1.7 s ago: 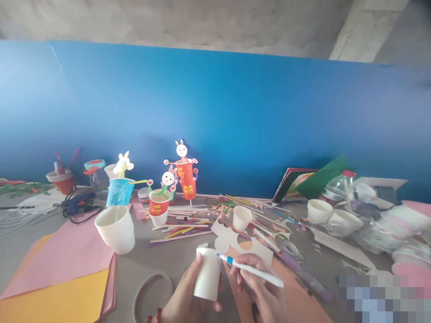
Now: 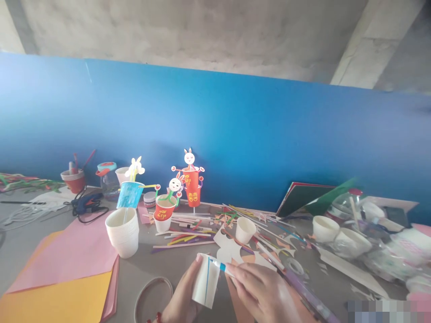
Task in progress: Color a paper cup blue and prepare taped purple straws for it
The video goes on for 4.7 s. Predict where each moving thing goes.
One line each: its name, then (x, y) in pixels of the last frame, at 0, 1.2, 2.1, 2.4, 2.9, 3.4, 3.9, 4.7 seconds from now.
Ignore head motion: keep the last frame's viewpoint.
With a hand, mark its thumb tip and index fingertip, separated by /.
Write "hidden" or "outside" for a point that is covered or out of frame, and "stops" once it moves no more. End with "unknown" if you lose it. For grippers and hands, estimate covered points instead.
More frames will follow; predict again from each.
blue marker with white barrel: (236, 275) (239, 287) (235, 293) (233, 302) (237, 298) (235, 304) (232, 312) (239, 292)
left hand: (203, 252)/(214, 266) (204, 257)/(214, 256) (203, 254)/(213, 262) (202, 253)/(213, 259) (203, 254)/(212, 262) (202, 255)/(211, 266) (201, 253)/(209, 263) (204, 258)/(213, 258)
right hand: (242, 276)/(226, 269) (242, 290)/(227, 286) (239, 297)/(226, 296) (237, 302)/(225, 303) (240, 300)/(225, 299) (238, 304)/(225, 306) (237, 308)/(224, 308) (243, 295)/(229, 295)

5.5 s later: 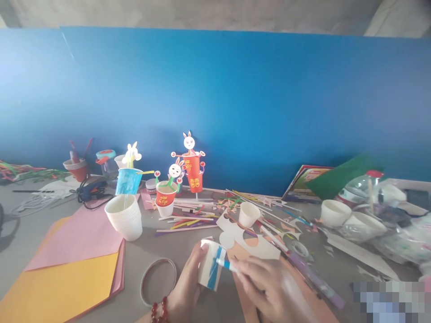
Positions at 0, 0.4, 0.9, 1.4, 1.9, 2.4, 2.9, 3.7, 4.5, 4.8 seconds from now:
white paper cup: (211, 265) (210, 264) (213, 266) (206, 258) (206, 257) (205, 257) (206, 258) (206, 259) (209, 261) (210, 262)
blue marker with white barrel: (239, 270) (242, 261) (238, 280) (238, 271) (233, 275) (230, 281) (233, 274) (236, 264) (238, 264) (238, 267)
right hand: (243, 271)/(229, 268) (246, 266)/(232, 260) (242, 274)/(229, 272) (242, 272)/(228, 266) (237, 278)/(224, 273) (235, 282)/(222, 280) (236, 277)/(223, 273) (239, 269)/(225, 263) stops

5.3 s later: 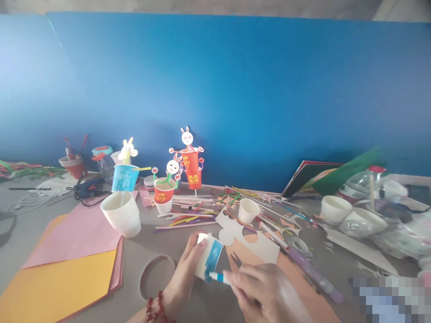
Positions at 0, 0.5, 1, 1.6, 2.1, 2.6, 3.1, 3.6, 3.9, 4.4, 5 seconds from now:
blue marker with white barrel: (233, 281) (233, 279) (231, 279) (229, 287) (230, 283) (239, 257) (233, 279) (237, 263) (235, 269) (241, 260) (241, 264)
left hand: (206, 239)/(210, 242) (207, 240)/(212, 239) (205, 238)/(210, 242) (203, 236)/(210, 240) (204, 238)/(208, 239) (204, 238)/(208, 235) stops
right hand: (240, 278)/(226, 276) (239, 280)/(224, 278) (237, 281)/(223, 279) (234, 283)/(220, 284) (237, 280)/(223, 279) (244, 265)/(229, 258) (239, 273)/(225, 270) (242, 265)/(228, 261) (240, 269)/(226, 265) (244, 268)/(230, 261) (245, 268)/(230, 264)

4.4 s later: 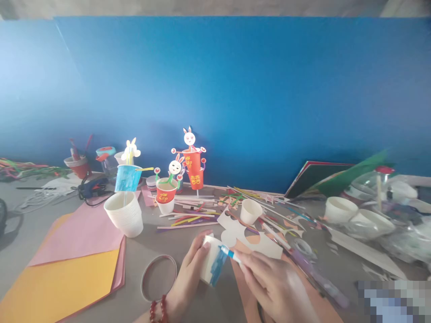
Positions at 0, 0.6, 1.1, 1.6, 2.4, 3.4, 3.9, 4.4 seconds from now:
white paper cup: (213, 260) (214, 261) (215, 264) (215, 263) (218, 266) (220, 269) (214, 258) (209, 248)
blue marker with white barrel: (242, 262) (242, 266) (236, 280) (245, 263) (243, 274) (246, 267) (249, 264) (237, 265)
left hand: (207, 242)/(211, 235) (207, 242)/(211, 234) (206, 244)/(212, 237) (209, 245)/(212, 236) (209, 245)/(214, 237) (212, 250)/(218, 238) unknown
right hand: (245, 270)/(231, 263) (247, 270)/(231, 265) (245, 275)/(229, 271) (250, 272)/(234, 266) (248, 273)/(232, 267) (252, 270)/(237, 266) (254, 269)/(240, 253) (236, 268)/(224, 259)

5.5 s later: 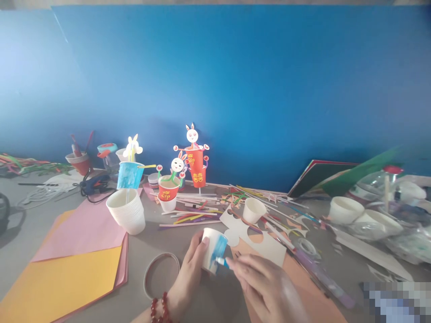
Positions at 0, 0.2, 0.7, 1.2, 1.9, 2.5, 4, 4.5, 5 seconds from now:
blue marker with white barrel: (238, 271) (233, 282) (240, 264) (233, 282) (234, 274) (233, 280) (236, 270) (245, 258) (238, 281)
left hand: (208, 235)/(212, 234) (207, 236)/(210, 234) (202, 234)/(209, 235) (200, 233)/(209, 239) (199, 233)/(208, 240) (200, 234)/(207, 244) (203, 235)/(210, 236) (209, 238)/(207, 234) (208, 237)/(206, 233)
right hand: (243, 274)/(224, 264) (241, 281)/(222, 275) (241, 268)/(224, 261) (235, 279)/(219, 278) (235, 276)/(220, 271) (232, 277)/(219, 273) (237, 274)/(221, 270) (245, 258)/(233, 250) (236, 280)/(223, 277)

